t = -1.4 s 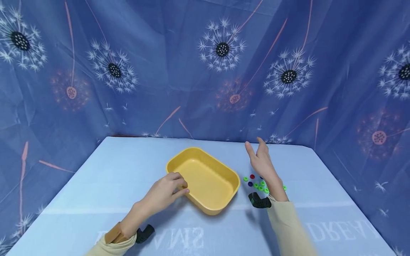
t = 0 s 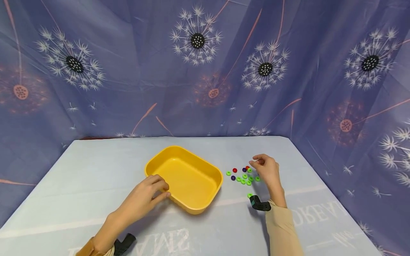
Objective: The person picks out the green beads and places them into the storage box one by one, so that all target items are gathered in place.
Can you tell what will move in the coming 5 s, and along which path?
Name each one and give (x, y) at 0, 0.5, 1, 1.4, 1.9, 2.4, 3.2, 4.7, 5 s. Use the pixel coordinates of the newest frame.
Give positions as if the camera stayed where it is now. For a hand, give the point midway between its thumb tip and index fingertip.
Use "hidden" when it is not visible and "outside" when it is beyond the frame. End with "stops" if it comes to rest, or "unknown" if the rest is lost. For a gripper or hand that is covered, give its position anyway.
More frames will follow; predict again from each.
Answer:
green ring bead: (250, 170) (249, 171) (248, 171) (248, 171) (248, 170) (245, 165) (221, 148) (170, 158) hidden
right hand: (253, 161) (253, 171) (251, 174) (251, 175) (250, 174) (247, 167) (222, 152) (172, 162) (173, 167)

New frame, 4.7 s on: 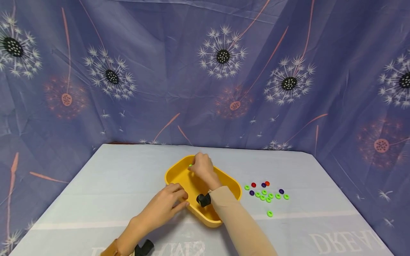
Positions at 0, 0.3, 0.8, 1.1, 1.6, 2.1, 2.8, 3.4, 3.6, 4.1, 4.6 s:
green ring bead: (190, 166) hidden hidden hidden (192, 177) stops
right hand: (191, 170) (192, 175) (192, 177) (192, 178) (193, 173) (234, 158) (290, 187) (289, 201) stops

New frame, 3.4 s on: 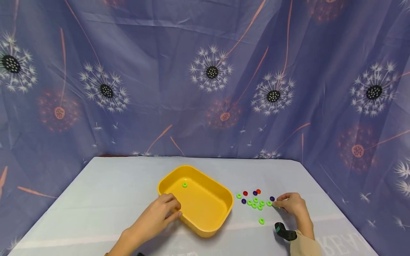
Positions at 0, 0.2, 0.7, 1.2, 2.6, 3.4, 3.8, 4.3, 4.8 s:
green ring bead: (276, 203) (276, 203) (276, 205) (276, 204) (278, 199) (258, 174) (239, 165) (207, 160) (194, 168)
right hand: (278, 206) (278, 206) (279, 208) (279, 208) (279, 203) (258, 177) (239, 168) (206, 163) (193, 172)

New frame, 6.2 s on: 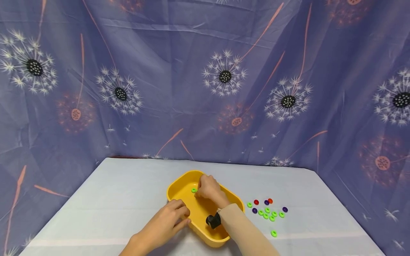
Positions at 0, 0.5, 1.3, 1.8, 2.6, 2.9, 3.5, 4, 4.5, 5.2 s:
right hand: (197, 195) (197, 198) (197, 193) (211, 183) (256, 192) (271, 198) (289, 211) (288, 215) (287, 218) (284, 216)

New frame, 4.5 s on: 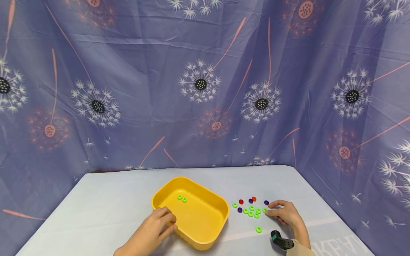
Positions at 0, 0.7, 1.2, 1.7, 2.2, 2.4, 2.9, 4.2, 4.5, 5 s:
green ring bead: (265, 210) (263, 208) (264, 207) (263, 203) (250, 194) (240, 187) (216, 180) (179, 200) hidden hidden
right hand: (269, 213) (266, 212) (267, 211) (265, 206) (251, 196) (242, 190) (217, 183) (180, 200) (179, 204) (180, 207)

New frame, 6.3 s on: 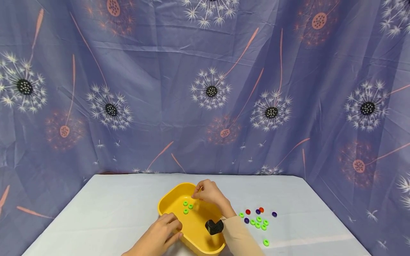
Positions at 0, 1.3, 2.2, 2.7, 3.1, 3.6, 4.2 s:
green ring bead: (259, 220) (259, 220) (259, 218) (258, 218) (258, 217) (259, 215) (259, 209)
right hand: (193, 198) (251, 208) (261, 221) (261, 221) (261, 221) (261, 219) (260, 212)

